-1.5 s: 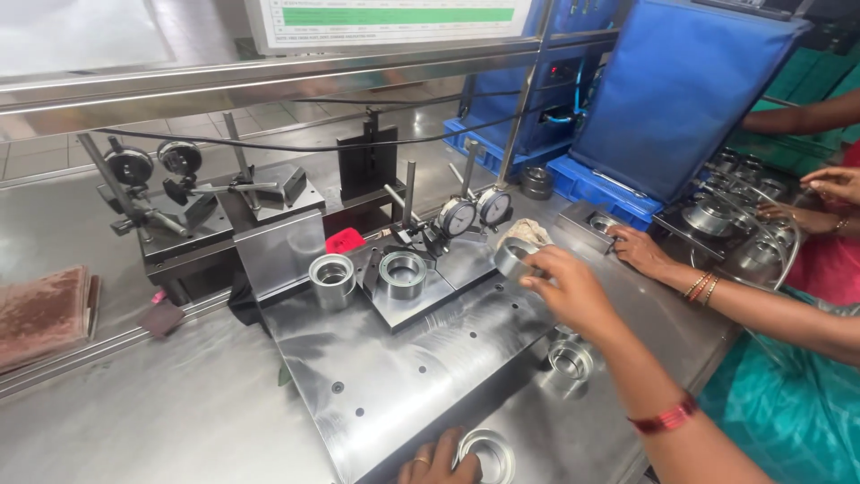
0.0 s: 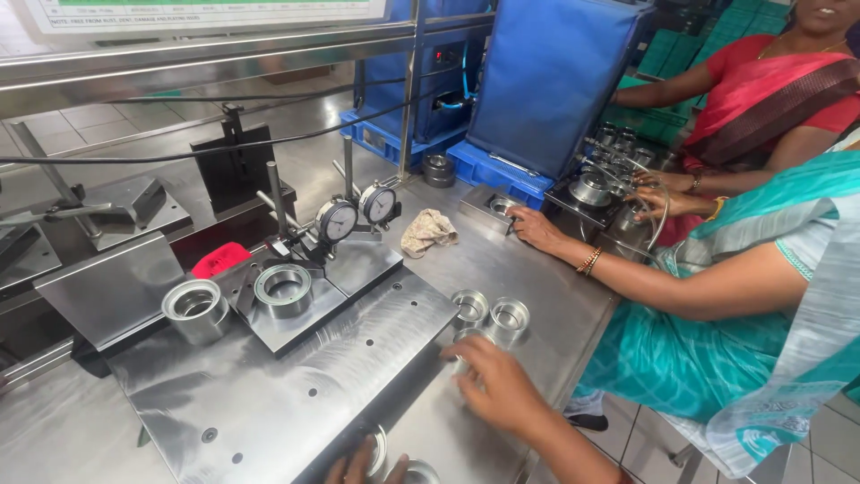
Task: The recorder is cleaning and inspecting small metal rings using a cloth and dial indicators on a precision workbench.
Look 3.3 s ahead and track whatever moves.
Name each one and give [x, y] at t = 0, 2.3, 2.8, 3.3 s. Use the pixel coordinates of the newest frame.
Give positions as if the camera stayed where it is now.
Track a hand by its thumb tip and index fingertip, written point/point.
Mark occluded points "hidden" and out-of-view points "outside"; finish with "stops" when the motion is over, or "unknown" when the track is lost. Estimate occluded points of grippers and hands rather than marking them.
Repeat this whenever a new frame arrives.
shiny metal ring: [508, 320] [508, 320] [510, 331] [370, 270]
right hand: [458, 382]/[446, 355] [472, 362]/[471, 324] [512, 348]/[517, 336] [383, 288]/[383, 273]

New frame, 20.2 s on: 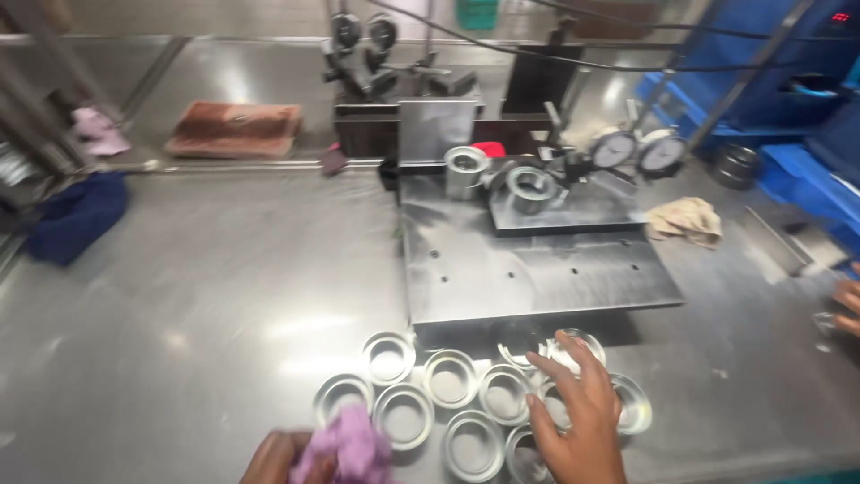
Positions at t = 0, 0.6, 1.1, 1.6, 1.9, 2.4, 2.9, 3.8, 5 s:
purple cloth: hidden [610, 369] [504, 438] outside [473, 468] outside [506, 435] outside [487, 454]
shiny metal ring: [343, 399] [348, 410] [341, 437] outside outside [501, 465] [357, 460] [215, 452] [215, 452]
shiny metal ring: [402, 415] [402, 415] [402, 415] [402, 415] [402, 415] [402, 415] [402, 415] outside [393, 456]
right hand: [525, 402]/[531, 357] [599, 410]/[594, 370] [510, 451]/[484, 428] [488, 480]/[447, 438] outside/[447, 478] outside/[534, 428] [503, 452]/[490, 370] outside/[455, 438] [503, 465]/[481, 405]

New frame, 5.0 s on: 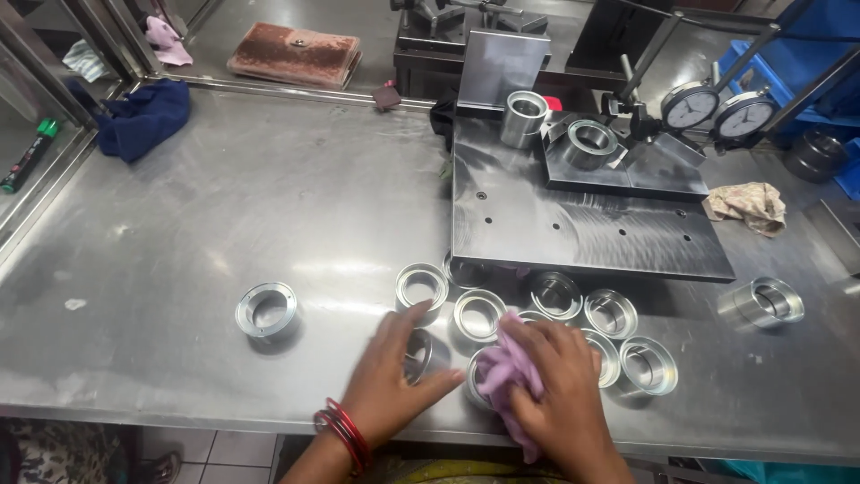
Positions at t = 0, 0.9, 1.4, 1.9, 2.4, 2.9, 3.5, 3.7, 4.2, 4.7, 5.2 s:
purple cloth: [508, 376] [528, 417] [550, 456] [522, 433] [506, 356] [527, 360] [499, 392] [529, 431] [547, 436] [514, 378] [544, 375]
shiny metal ring: [422, 355] [324, 302] stops
shiny metal ring: [421, 288] [512, 402] [516, 404] [470, 372] [357, 344] stops
shiny metal ring: hidden hidden hidden hidden hidden [432, 312] [486, 362] [510, 384] [496, 365] [420, 315] [375, 286]
shiny metal ring: [480, 315] [480, 315] [480, 315] [480, 315] [480, 315] [480, 315] [480, 315] [480, 315] [480, 315] [480, 315] [460, 331]
left hand: [456, 373]/[429, 302] [501, 459]/[492, 426] [506, 453]/[485, 428] [446, 352]/[473, 322] [417, 336]/[451, 286] [435, 340]/[431, 330] [505, 428]/[513, 389] [509, 438]/[496, 418] [466, 360]/[495, 316] [438, 337]/[430, 282] [469, 366]/[459, 348]
right hand: [521, 390]/[509, 331] [507, 402]/[484, 356] [521, 410]/[496, 372] [502, 435]/[500, 378] [509, 380]/[508, 326] [524, 378]/[533, 312] [478, 416]/[475, 370] [502, 400]/[493, 360] [538, 450]/[526, 397] [517, 390]/[513, 339] [555, 386]/[552, 332]

